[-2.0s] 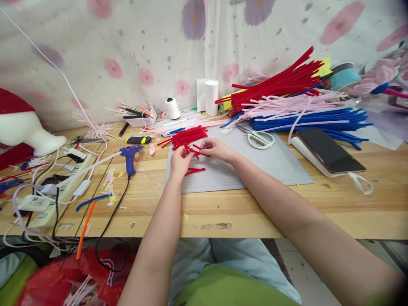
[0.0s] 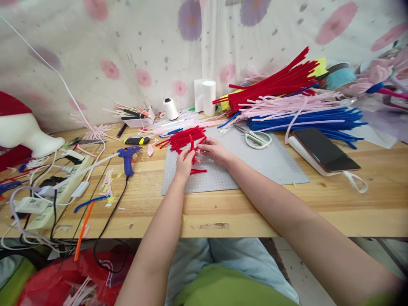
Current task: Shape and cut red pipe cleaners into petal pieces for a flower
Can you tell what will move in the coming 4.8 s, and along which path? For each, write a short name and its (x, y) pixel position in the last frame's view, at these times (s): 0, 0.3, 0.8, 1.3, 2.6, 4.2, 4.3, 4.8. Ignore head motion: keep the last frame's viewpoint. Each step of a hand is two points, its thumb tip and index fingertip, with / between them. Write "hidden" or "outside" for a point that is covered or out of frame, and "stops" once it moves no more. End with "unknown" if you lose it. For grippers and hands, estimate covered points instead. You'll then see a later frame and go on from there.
short red pipe cleaner piece: (198, 172) (198, 172) (198, 172) (198, 172) (198, 172) (198, 172) (200, 172) (195, 157)
short red pipe cleaner piece: (193, 147) (199, 149) (206, 148) (206, 148) (196, 149) (181, 140) (176, 140) (189, 140)
left hand: (195, 149)/(198, 150) (198, 153)/(200, 152) (201, 156)/(202, 159) (201, 155)/(202, 157) (198, 151)/(200, 153) (179, 144)/(182, 152) (178, 144)/(180, 151) (192, 147)/(194, 152)
right hand: (198, 146)/(199, 145) (199, 141)/(198, 145) (207, 135)/(212, 140) (207, 134)/(211, 138) (193, 143)/(196, 148) (197, 158)/(198, 157) (203, 170)/(201, 165) (203, 154)/(203, 153)

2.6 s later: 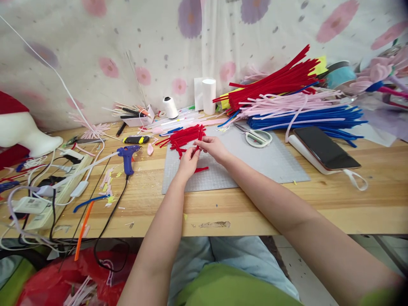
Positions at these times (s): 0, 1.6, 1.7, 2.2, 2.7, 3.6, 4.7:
short red pipe cleaner piece: (201, 170) (201, 170) (200, 171) (196, 156) (197, 153) (213, 132) (196, 149)
short red pipe cleaner piece: (196, 148) (182, 139) (176, 139) (190, 139) (192, 140) (199, 147) hidden
left hand: (199, 150)/(200, 152) (180, 143)/(182, 151) (178, 143)/(181, 150) (192, 146)/(194, 150) (196, 148)/(197, 150) (200, 156)/(199, 160) (201, 153)/(194, 145)
right hand: (194, 142)/(196, 147) (198, 157)/(198, 156) (204, 169)/(202, 164) (204, 153)/(203, 152) (198, 145)/(202, 140) (215, 128)/(221, 126) (198, 146)/(196, 142)

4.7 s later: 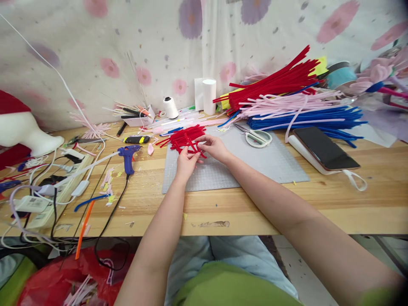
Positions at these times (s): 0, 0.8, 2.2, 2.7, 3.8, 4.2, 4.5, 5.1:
short red pipe cleaner piece: (196, 149) (205, 149) (194, 152) (194, 152) (193, 155) (191, 157) (190, 155) (187, 155)
left hand: (201, 152)/(195, 145) (197, 147)/(196, 153) (196, 149)/(191, 146) (195, 150)/(193, 147) (193, 145)/(197, 149) (193, 150)/(192, 150) (184, 142)/(183, 147) (173, 141)/(174, 147)
right hand: (198, 146)/(196, 141) (201, 137)/(200, 141) (194, 153)/(196, 145) (194, 150)/(197, 151) (196, 156)/(197, 157) (193, 153)/(198, 155) (192, 157)/(195, 157) (191, 163)/(193, 160)

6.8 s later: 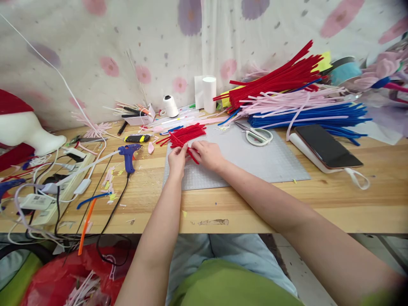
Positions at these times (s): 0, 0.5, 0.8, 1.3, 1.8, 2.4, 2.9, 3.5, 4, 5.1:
left hand: (187, 142)/(186, 149) (188, 143)/(187, 144) (193, 145)/(191, 147) (189, 145)/(188, 147) (196, 149)/(195, 149) (198, 152)/(198, 148) (200, 150)/(199, 150) (197, 149)/(196, 151) (194, 147)/(192, 148) (187, 143)/(185, 150)
right hand: (190, 151)/(192, 151) (188, 155)/(192, 156) (190, 152)/(195, 154) (189, 154)/(194, 159) (194, 146)/(196, 145) (197, 144)/(200, 144) (195, 146)/(199, 143) (198, 151)/(200, 143) (195, 153)/(196, 150) (189, 152)/(192, 152)

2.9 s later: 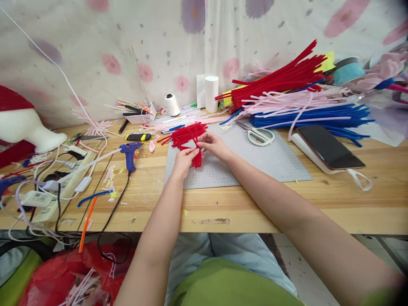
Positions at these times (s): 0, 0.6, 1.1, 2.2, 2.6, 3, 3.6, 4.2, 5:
short red pipe cleaner piece: (198, 154) (198, 151) (195, 154) (192, 154) (191, 153) (192, 153) (191, 148) (201, 142) (199, 145)
left hand: (202, 149)/(201, 149) (199, 148)/(197, 150) (196, 146)/(193, 147) (188, 142)/(186, 149) (190, 142)/(185, 152) (188, 141)/(185, 149) (193, 143)/(194, 145) (200, 145)/(200, 150) (203, 148)/(201, 150)
right hand: (197, 145)/(201, 142) (200, 150)/(202, 142) (197, 152)/(197, 149) (190, 151)/(194, 151) (190, 152)/(195, 153) (189, 154)/(194, 156) (195, 146)/(197, 145) (198, 140)/(201, 142) (199, 140)/(204, 142)

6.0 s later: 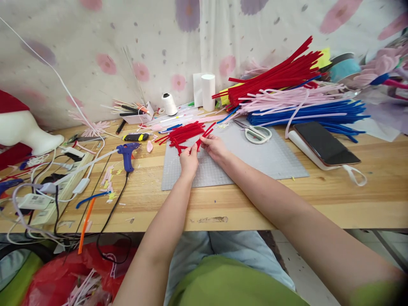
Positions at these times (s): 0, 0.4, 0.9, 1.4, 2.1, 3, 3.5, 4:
short red pipe cleaner piece: (200, 141) (199, 141) (195, 153) (199, 141) (190, 153) (191, 154) (194, 153) (197, 141)
right hand: (198, 137)/(203, 139) (198, 137)/(201, 138) (196, 144)/(198, 147) (197, 140)/(201, 143) (194, 144)/(195, 142) (194, 146)/(198, 147) (194, 141)/(199, 143) (196, 140)/(199, 142)

